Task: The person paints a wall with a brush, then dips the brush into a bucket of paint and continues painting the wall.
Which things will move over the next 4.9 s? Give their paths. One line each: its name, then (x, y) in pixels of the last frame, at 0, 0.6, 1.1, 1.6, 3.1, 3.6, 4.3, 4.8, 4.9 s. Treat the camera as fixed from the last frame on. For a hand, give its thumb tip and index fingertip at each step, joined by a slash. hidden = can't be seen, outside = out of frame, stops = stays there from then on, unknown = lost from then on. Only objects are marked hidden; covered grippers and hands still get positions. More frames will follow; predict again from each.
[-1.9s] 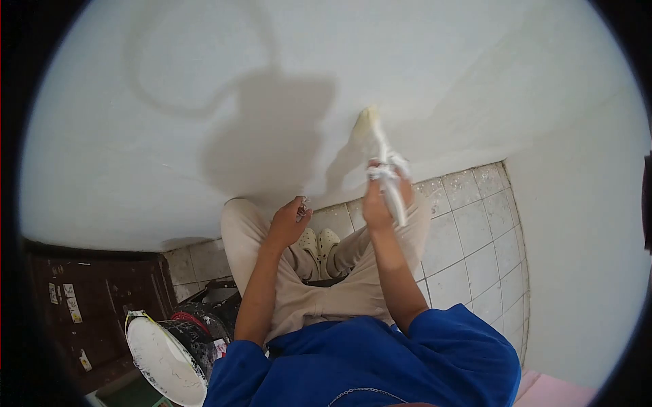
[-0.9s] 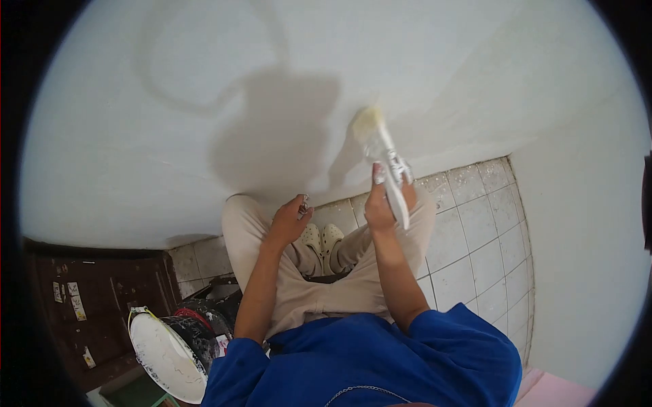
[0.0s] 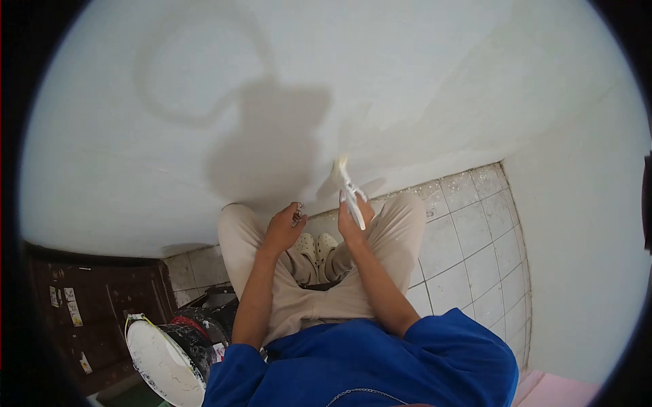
white paintbrush: (347, 186) (341, 190) (356, 168) (378, 147) (366, 195) (366, 174) (363, 186) (371, 167) (358, 192)
right hand: (346, 190)/(348, 187) (340, 199)/(342, 192) (349, 179)/(352, 172) (371, 155)/(378, 150) (371, 190)/(373, 188) (365, 177)/(373, 176) (364, 185)/(371, 183) (371, 171)/(374, 166) (358, 192)/(361, 189)

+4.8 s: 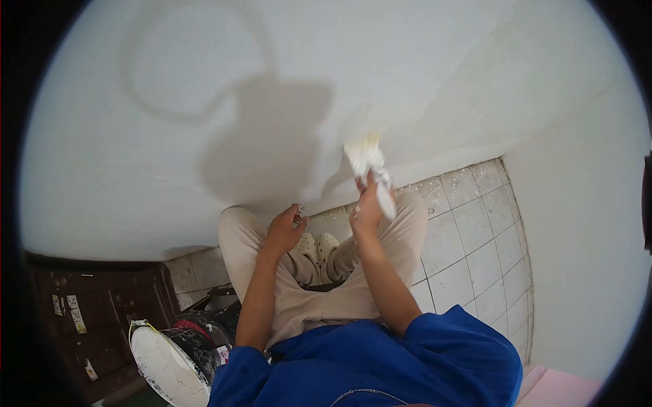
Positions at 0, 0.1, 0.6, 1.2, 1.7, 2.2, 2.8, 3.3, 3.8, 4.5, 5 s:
white paintbrush: (373, 168) (360, 192) (372, 166) (372, 155) (403, 149) (369, 165) (366, 171) (356, 176) (351, 187) (360, 193) (354, 194)
right hand: (373, 172)/(376, 167) (360, 193)/(363, 189) (376, 171)/(380, 167) (376, 165)/(379, 157) (401, 165)/(405, 155) (367, 174)/(369, 171) (352, 190)/(353, 187) (343, 193)/(343, 192) (347, 192)/(347, 190) (360, 192)/(362, 192) (353, 192)/(354, 193)

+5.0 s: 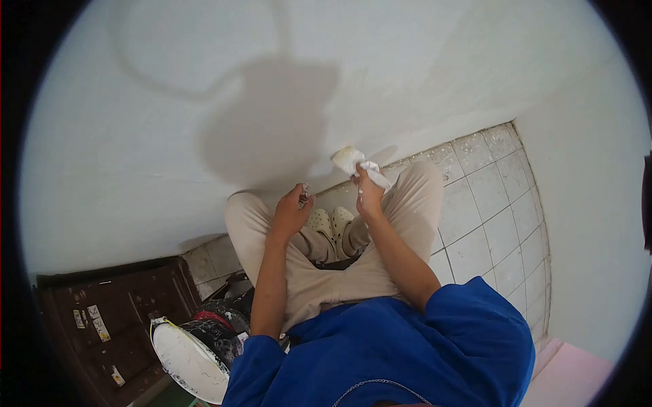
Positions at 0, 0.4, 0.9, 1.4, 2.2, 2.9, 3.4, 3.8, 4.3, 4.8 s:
white paintbrush: (361, 166) (357, 164) (357, 153) (375, 150) (360, 147) (349, 167) (359, 173) (417, 106) (378, 136) (357, 169)
right hand: (360, 164)/(361, 165) (356, 162)/(363, 161) (361, 155)/(366, 155) (384, 153)/(384, 149) (366, 149)/(364, 147) (351, 165)/(353, 163) (364, 172)/(364, 170) (430, 118)/(430, 111) (377, 142)/(377, 137) (357, 177)/(357, 171)

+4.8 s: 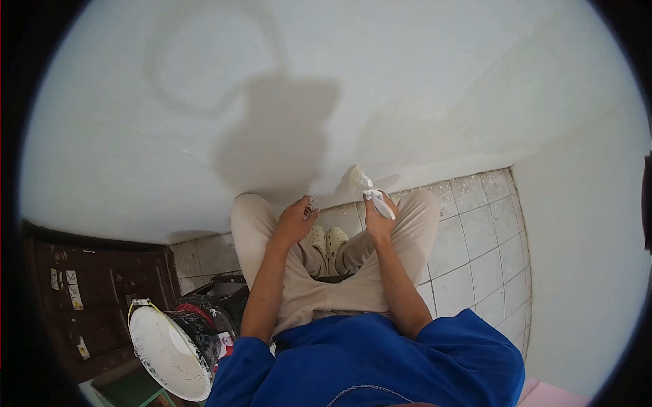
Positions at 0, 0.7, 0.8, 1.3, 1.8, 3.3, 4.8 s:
white paintbrush: (369, 188) (371, 183) (395, 162) (366, 185) (357, 203) (386, 155) (393, 146)
right hand: (368, 196)/(368, 190) (370, 193)/(371, 190) (388, 174)/(391, 172) (365, 193)/(363, 191) (356, 201)/(356, 202) (383, 165)/(383, 158) (389, 163)/(387, 158)

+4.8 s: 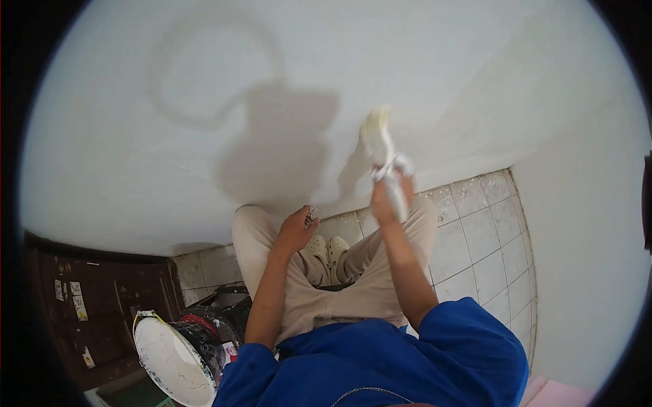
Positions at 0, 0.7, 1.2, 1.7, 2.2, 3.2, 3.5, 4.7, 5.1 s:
white paintbrush: (384, 156) (362, 178) (396, 148) (414, 160) (366, 184) (353, 189) (385, 165) (391, 161) (355, 202)
right hand: (380, 172)/(378, 167) (357, 191)/(355, 187) (387, 166)/(385, 159) (402, 169)/(403, 163) (367, 186)/(365, 182) (353, 205)/(350, 200) (382, 173)/(383, 170) (385, 170)/(391, 168) (354, 205)/(352, 203)

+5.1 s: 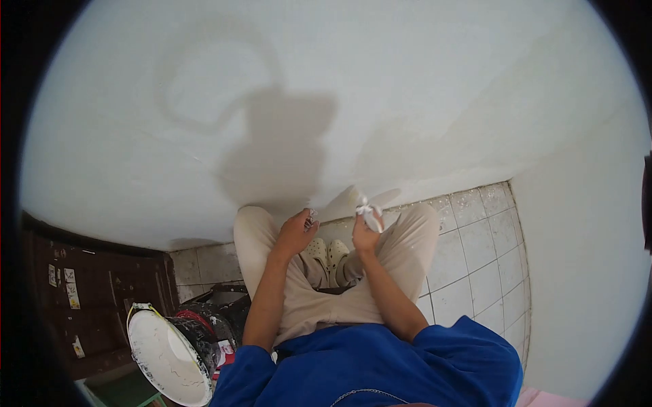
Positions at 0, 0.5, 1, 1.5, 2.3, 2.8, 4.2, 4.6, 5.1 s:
white paintbrush: (361, 205) (357, 194) (368, 176) (399, 161) (358, 192) (385, 166) (355, 198) (393, 162) (408, 160)
right hand: (359, 207)/(357, 206) (356, 204)/(355, 200) (362, 183)/(362, 181) (385, 174)/(385, 171) (357, 197)/(354, 194) (381, 168)/(381, 166) (354, 206)/(351, 202) (375, 173)/(374, 171) (398, 161)/(403, 160)

